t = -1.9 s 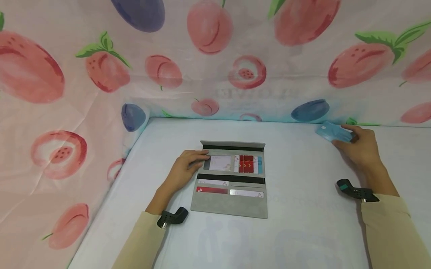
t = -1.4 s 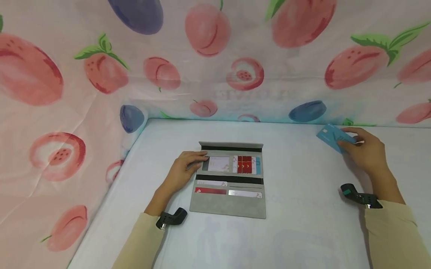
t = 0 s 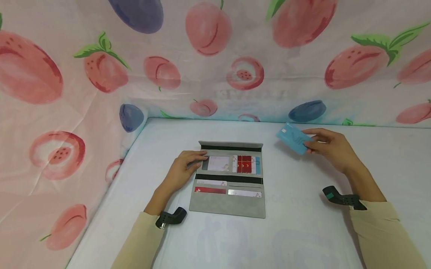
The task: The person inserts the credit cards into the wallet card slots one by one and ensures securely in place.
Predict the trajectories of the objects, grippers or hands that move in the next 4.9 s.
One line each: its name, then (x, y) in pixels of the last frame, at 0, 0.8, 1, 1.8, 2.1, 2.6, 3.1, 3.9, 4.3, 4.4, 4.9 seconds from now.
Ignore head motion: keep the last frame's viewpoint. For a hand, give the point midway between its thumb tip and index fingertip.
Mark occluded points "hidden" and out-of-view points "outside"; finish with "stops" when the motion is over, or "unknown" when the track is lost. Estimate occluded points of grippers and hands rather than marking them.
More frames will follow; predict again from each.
blue VIP card: (294, 139) (267, 155) (261, 158) (247, 173) (246, 175) (247, 177) stops
right hand: (305, 137) (279, 151) (272, 154) (258, 169) (257, 171) (260, 175) (259, 178) stops

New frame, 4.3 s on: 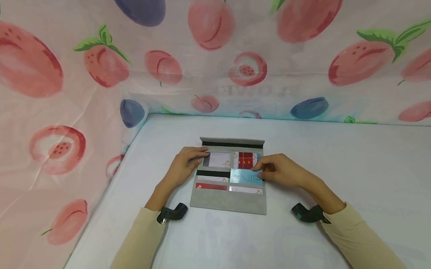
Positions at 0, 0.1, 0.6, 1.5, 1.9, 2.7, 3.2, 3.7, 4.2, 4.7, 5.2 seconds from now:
right hand: (257, 175) (257, 175) (257, 175) (258, 173) (256, 176) (254, 175) (255, 174) (255, 174) (254, 177) (255, 181) (248, 179)

